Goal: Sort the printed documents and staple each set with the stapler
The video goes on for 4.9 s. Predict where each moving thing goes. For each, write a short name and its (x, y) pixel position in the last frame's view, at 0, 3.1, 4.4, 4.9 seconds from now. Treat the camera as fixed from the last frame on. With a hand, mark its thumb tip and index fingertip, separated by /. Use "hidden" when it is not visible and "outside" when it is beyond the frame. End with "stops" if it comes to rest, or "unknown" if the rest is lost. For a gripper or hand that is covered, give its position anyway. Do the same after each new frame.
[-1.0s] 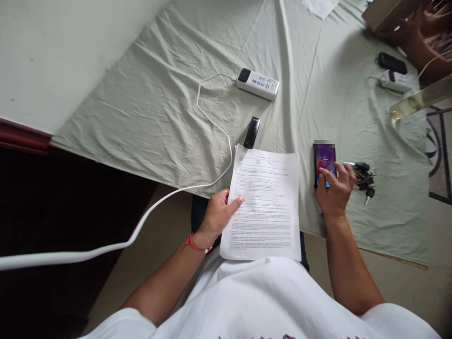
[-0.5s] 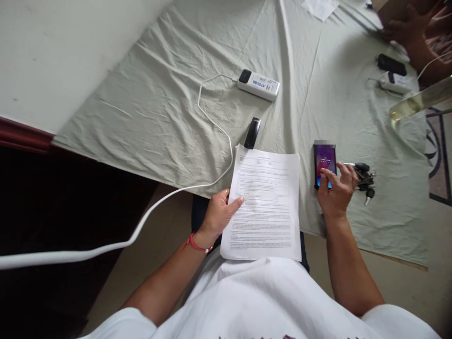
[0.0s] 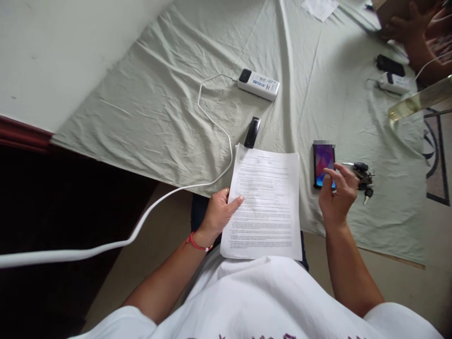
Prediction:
stack of printed documents: (263, 203) (261, 189) (259, 174) (262, 174)
left hand: (248, 195)/(245, 193) (262, 269)/(271, 290) (196, 208)/(207, 198) unknown
right hand: (326, 177)/(321, 171) (280, 177)/(278, 178) (279, 157)/(274, 157) (286, 157)/(288, 161)

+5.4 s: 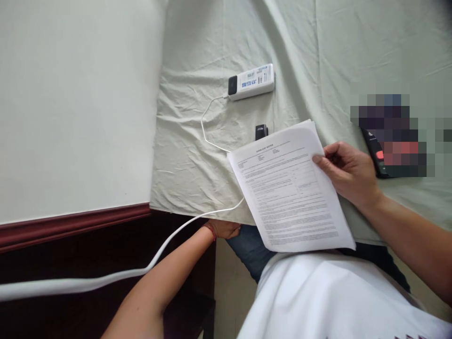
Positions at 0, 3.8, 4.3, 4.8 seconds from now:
stack of printed documents: (290, 189) (288, 199) stops
right hand: (312, 158)/(320, 162) (306, 186)/(305, 179) (301, 203)/(304, 202) (301, 193)/(309, 191)

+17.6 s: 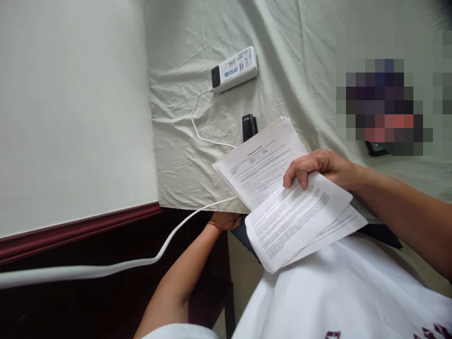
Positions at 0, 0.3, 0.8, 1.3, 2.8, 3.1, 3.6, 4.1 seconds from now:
stack of printed documents: (285, 196) (285, 195) (286, 196) (298, 205) (313, 228) (313, 227) (311, 227) (282, 190)
right hand: (299, 188)/(310, 191) (300, 186)/(310, 189) (301, 186)/(311, 190) (319, 183)/(317, 190) (340, 190)/(339, 202) (340, 189)/(339, 203) (336, 186)/(332, 199) (290, 172)/(287, 168)

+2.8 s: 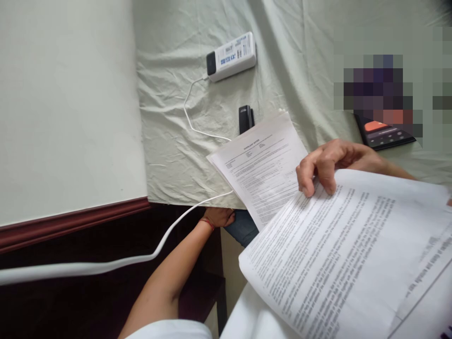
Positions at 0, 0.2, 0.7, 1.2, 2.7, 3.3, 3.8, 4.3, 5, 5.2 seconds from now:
stack of printed documents: (311, 221) (311, 220) (309, 220) (279, 185) (278, 183) (278, 182) (277, 181) (277, 182) (279, 191) (277, 178)
right hand: (340, 182)/(337, 195) (339, 181)/(337, 196) (336, 178)/(331, 192) (287, 165)/(284, 162) (293, 153)/(287, 153) (289, 157)/(284, 136) (293, 151)/(290, 127) (292, 153)/(289, 149) (289, 163)/(284, 166) (292, 149)/(297, 153)

